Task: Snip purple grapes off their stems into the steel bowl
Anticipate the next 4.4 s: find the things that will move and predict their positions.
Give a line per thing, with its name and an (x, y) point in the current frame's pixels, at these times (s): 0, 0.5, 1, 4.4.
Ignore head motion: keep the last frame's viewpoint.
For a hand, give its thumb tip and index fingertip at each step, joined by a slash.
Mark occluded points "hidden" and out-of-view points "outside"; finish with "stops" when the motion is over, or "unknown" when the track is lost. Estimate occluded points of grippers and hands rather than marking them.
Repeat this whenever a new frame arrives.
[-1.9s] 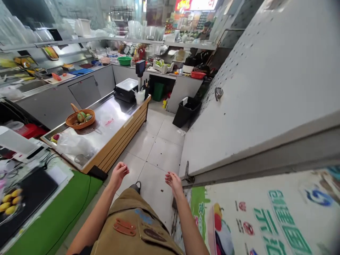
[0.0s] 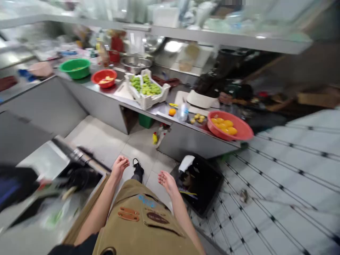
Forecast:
red basket of peeled oranges: (229, 126) (228, 120) (226, 175) hidden
left hand: (127, 160)/(122, 161) (131, 124)/(128, 125) (201, 168)/(201, 167) unknown
right hand: (161, 167)/(161, 170) (230, 130)/(234, 131) (211, 200)/(216, 200) unknown

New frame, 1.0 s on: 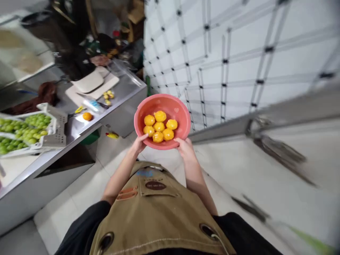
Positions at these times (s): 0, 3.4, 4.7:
red basket of peeled oranges: (162, 122) hidden outside
left hand: (151, 135)/(151, 129) (316, 140)/(288, 138) unknown

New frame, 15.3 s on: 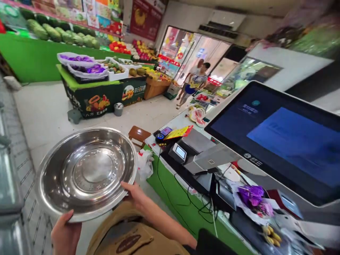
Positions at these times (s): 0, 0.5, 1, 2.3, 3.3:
steel bowl: (88, 172) (90, 119) (137, 109) (176, 106) (193, 122)
right hand: (121, 182)/(121, 179) (109, 128)/(109, 128) (139, 116)/(141, 117) (168, 110)/(168, 112) (181, 119)/(182, 120)

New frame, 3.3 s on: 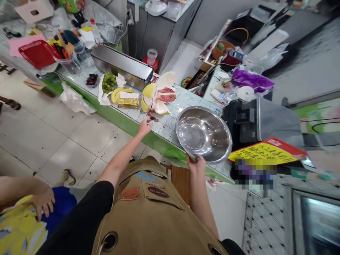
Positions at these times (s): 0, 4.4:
partly peeled pomelo: (158, 96) (131, 54)
left hand: (151, 126)/(151, 123) (108, 50)/(112, 57)
right hand: (195, 155)/(196, 153) (146, 47)/(144, 52)

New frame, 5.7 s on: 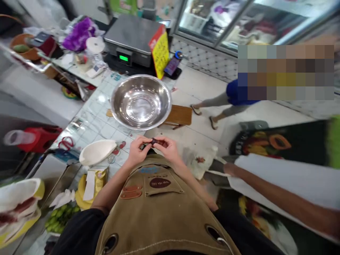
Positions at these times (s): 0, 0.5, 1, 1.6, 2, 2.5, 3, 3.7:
purple grape: (153, 142) (191, 161) (264, 175) (289, 123) (306, 110) outside (339, 56) outside
left hand: (152, 142)/(153, 140) (189, 164)/(188, 160) (264, 183)/(265, 173) (287, 127)/(286, 123) (303, 113)/(315, 106) outside (336, 60)/outside outside
right hand: (153, 144)/(154, 139) (191, 169)/(192, 161) (270, 181)/(266, 174) (305, 129)/(286, 124) (316, 110)/(299, 108) outside outside/(333, 59) outside

